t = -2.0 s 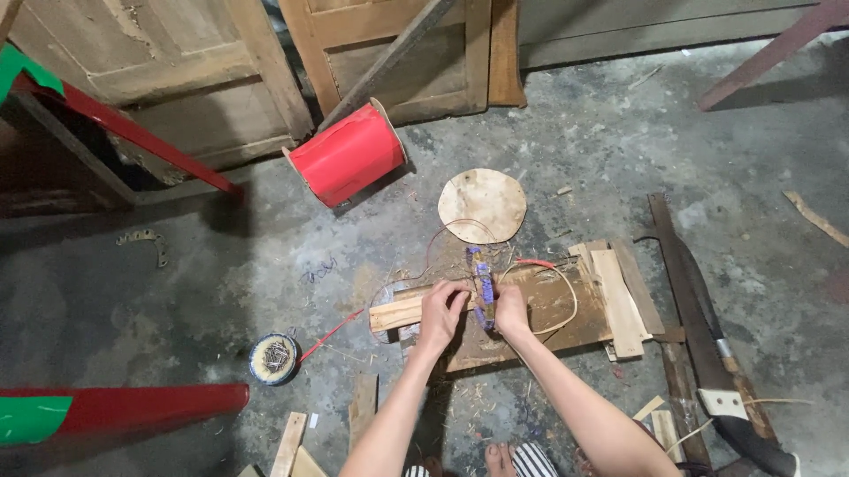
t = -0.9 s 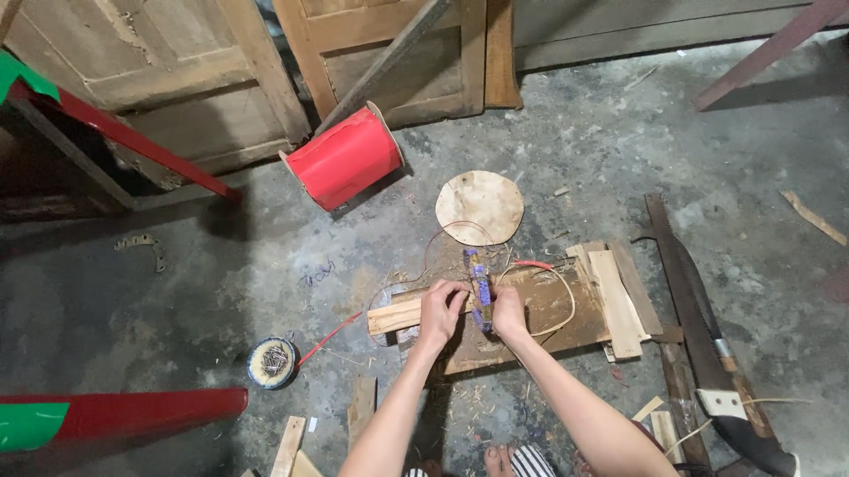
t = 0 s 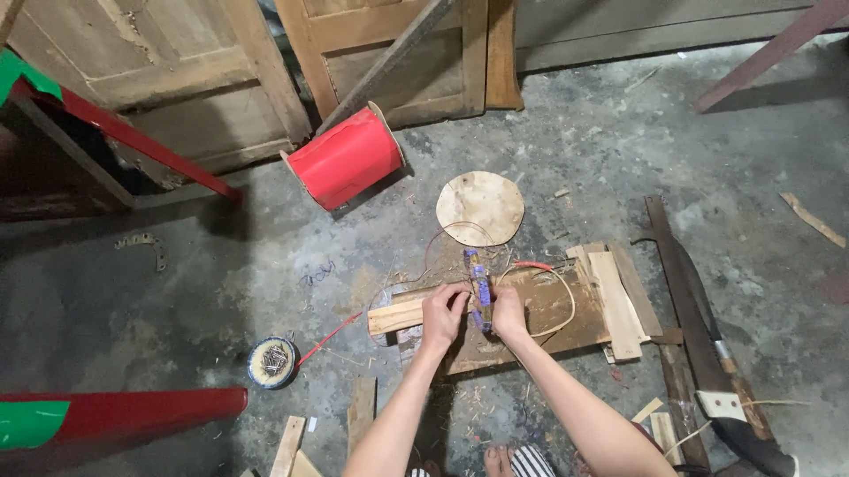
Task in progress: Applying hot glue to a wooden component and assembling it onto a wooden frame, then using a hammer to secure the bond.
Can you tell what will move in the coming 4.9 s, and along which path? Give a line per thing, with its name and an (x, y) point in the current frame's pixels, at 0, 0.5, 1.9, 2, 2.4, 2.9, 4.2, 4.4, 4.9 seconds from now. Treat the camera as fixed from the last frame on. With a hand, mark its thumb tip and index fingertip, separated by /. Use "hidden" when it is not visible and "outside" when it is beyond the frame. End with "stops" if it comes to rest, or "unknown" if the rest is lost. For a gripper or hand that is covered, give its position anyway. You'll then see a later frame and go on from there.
wooden-handled claw hammer: (678, 383) (678, 383) (678, 383) (678, 383) (678, 383) (686, 378) (712, 391) (725, 395) (835, 381)
right hand: (489, 293)/(478, 298) (478, 301)/(476, 298) (489, 291)/(479, 293) (492, 294)/(486, 295) (663, 300)/(662, 286) (672, 389)/(704, 385) (706, 414)/(733, 423) (710, 425)/(717, 422) (823, 378)/(834, 389)

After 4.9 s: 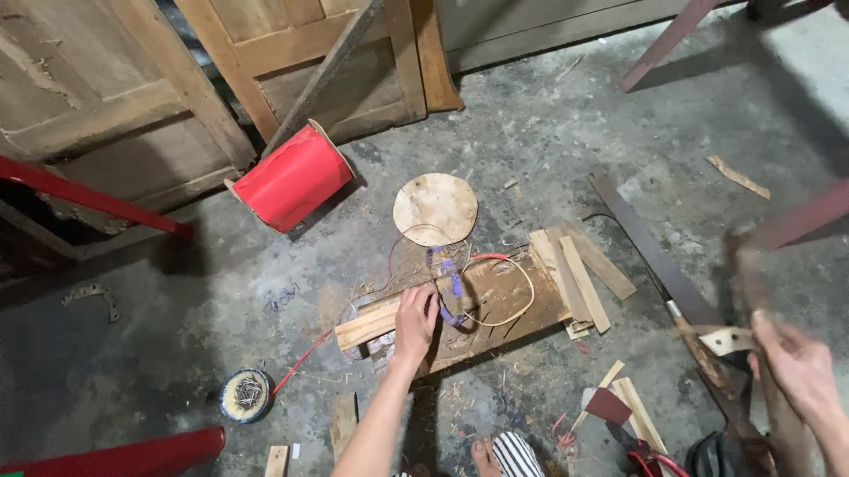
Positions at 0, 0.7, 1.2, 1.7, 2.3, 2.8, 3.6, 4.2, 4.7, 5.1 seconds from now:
wooden-handled claw hammer: (761, 325) (611, 273) (497, 309) (477, 323) (473, 328) (470, 330) (468, 325) stops
hoop wrapped in purple string: (451, 285) (459, 284) (458, 284) (458, 285) (456, 286) (456, 288) (456, 286) (428, 296) stops
right hand: (759, 325)/(771, 333) (601, 299)/(616, 283) (499, 331)/(505, 308) (484, 343)/(492, 321) (483, 352)/(491, 326) (480, 356)/(487, 333) (478, 348)/(487, 324) stops

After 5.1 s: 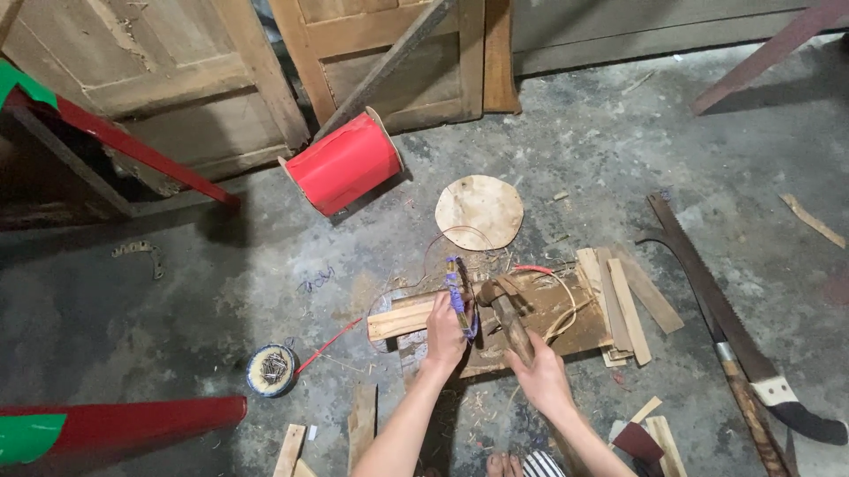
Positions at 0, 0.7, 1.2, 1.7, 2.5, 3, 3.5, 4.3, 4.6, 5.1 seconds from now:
hoop wrapped in purple string: (459, 298) (487, 293) (480, 294) stops

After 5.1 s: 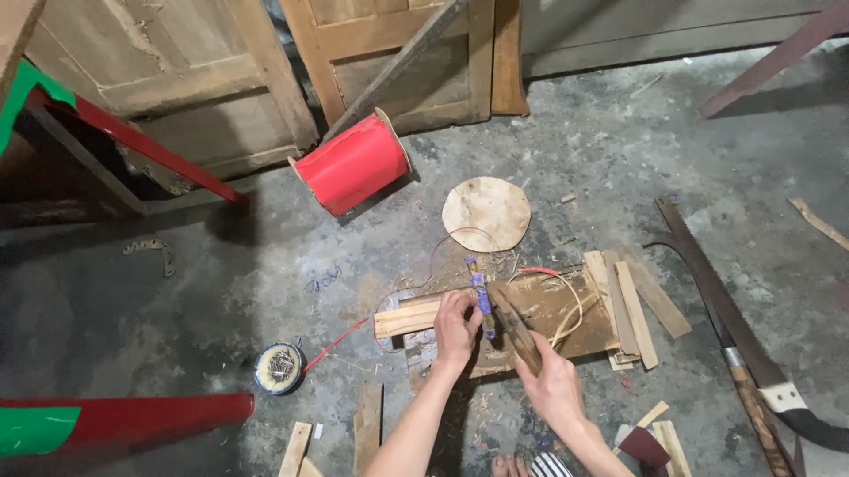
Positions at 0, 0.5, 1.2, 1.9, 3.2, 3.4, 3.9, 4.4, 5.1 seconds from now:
wooden-handled claw hammer: (521, 338) (567, 324) (618, 314) (648, 354) stops
right hand: (525, 367)/(532, 335) (565, 346)/(579, 314) (614, 339)/(636, 310) (634, 360)/(671, 346) (503, 302)/(488, 302) (503, 299)/(489, 303) (489, 302)/(491, 307) (486, 300)/(488, 306) (511, 297)/(504, 296)

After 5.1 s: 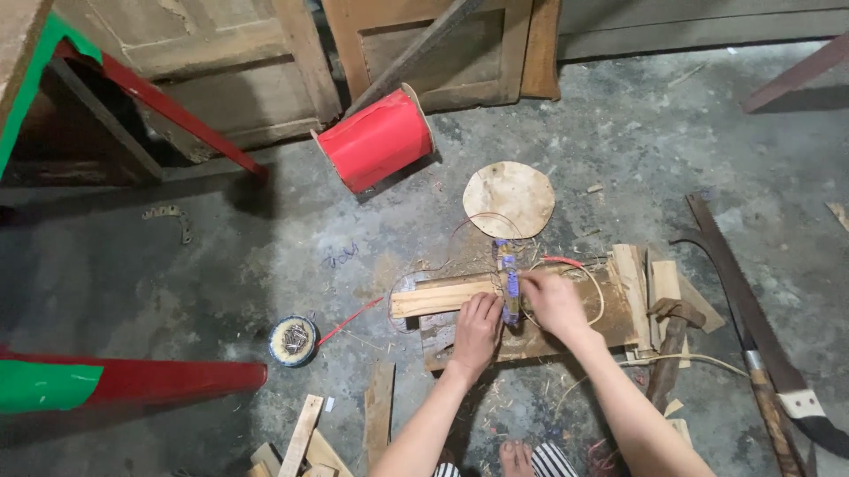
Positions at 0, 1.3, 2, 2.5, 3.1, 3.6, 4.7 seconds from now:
wooden-handled claw hammer: (669, 358) (703, 364) (715, 341) (615, 335) (544, 335) stops
right hand: (530, 285)/(523, 283) (680, 377)/(687, 377) (689, 361)/(702, 370) (597, 367)/(601, 359) (548, 373)/(553, 350) stops

